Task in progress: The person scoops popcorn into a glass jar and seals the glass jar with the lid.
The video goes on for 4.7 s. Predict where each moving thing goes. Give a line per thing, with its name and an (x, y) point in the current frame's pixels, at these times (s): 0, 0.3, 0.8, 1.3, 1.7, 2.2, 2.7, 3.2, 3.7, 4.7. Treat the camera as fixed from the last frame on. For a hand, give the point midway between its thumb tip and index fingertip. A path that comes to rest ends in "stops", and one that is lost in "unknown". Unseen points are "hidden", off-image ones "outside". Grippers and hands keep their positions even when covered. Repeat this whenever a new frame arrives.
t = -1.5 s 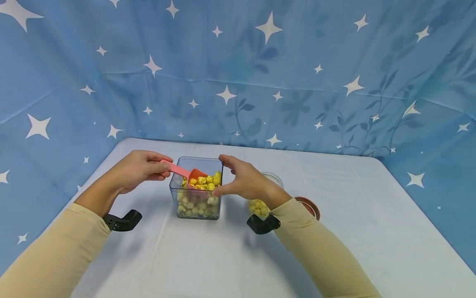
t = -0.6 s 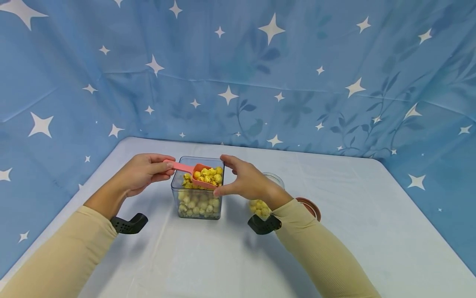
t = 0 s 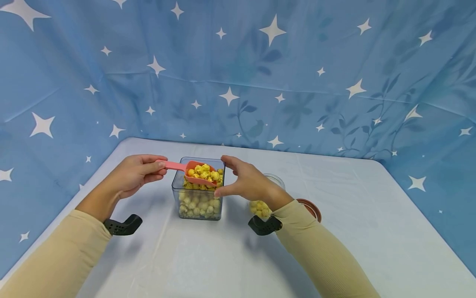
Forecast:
pink plastic scoop: (189, 170) (188, 170) (188, 170) (190, 174) (188, 172) (184, 165) (186, 157) (207, 153) (230, 160) (248, 171)
left hand: (168, 161) (166, 161) (167, 161) (172, 164) (168, 163) (164, 159) (166, 151) (184, 147) (208, 151) (231, 157)

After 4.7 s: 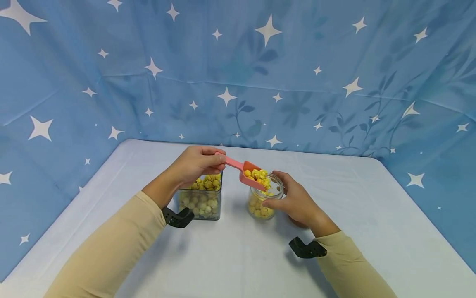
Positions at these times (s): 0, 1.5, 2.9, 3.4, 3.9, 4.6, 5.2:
pink plastic scoop: (245, 171) (218, 161) (184, 164) (186, 168) (193, 172) (194, 178) (194, 184)
left hand: (229, 157) (192, 146) (166, 146) (177, 150) (190, 152) (184, 162) (184, 170)
right hand: (271, 187) (265, 173) (215, 172) stops

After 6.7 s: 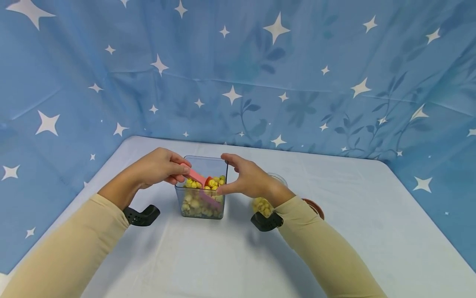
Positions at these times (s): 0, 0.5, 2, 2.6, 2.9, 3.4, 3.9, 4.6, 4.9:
pink plastic scoop: (205, 182) (199, 177) (194, 176) (191, 171) (190, 168) (188, 158) (207, 153) (233, 158) (242, 163)
left hand: (193, 169) (184, 164) (175, 168) (172, 163) (168, 160) (167, 152) (186, 148) (212, 150) (221, 152)

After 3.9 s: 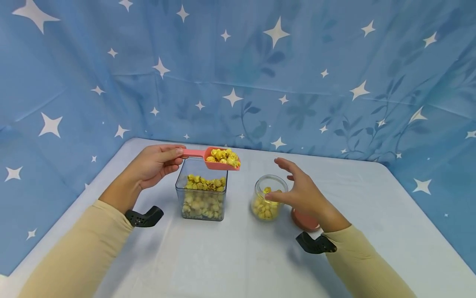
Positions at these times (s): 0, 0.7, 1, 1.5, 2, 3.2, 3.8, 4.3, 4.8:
pink plastic scoop: (208, 155) (234, 160) (242, 164) (251, 170) (253, 170) (213, 157) (193, 166) (190, 175) (193, 181)
left hand: (187, 150) (212, 151) (221, 154) (234, 153) (236, 153) (188, 140) (170, 147) (175, 157) (177, 161)
right hand: (273, 177) (280, 189) stops

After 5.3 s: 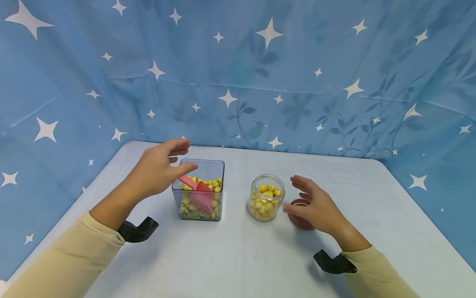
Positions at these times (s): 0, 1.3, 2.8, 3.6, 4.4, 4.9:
round brown jar lid: (300, 215) (303, 213) (281, 180) (267, 183) stops
left hand: (196, 155) (272, 186) (270, 187) (271, 188) (270, 183) (273, 182)
right hand: (292, 192) (309, 216) (284, 176) (268, 177) (281, 182) (274, 192)

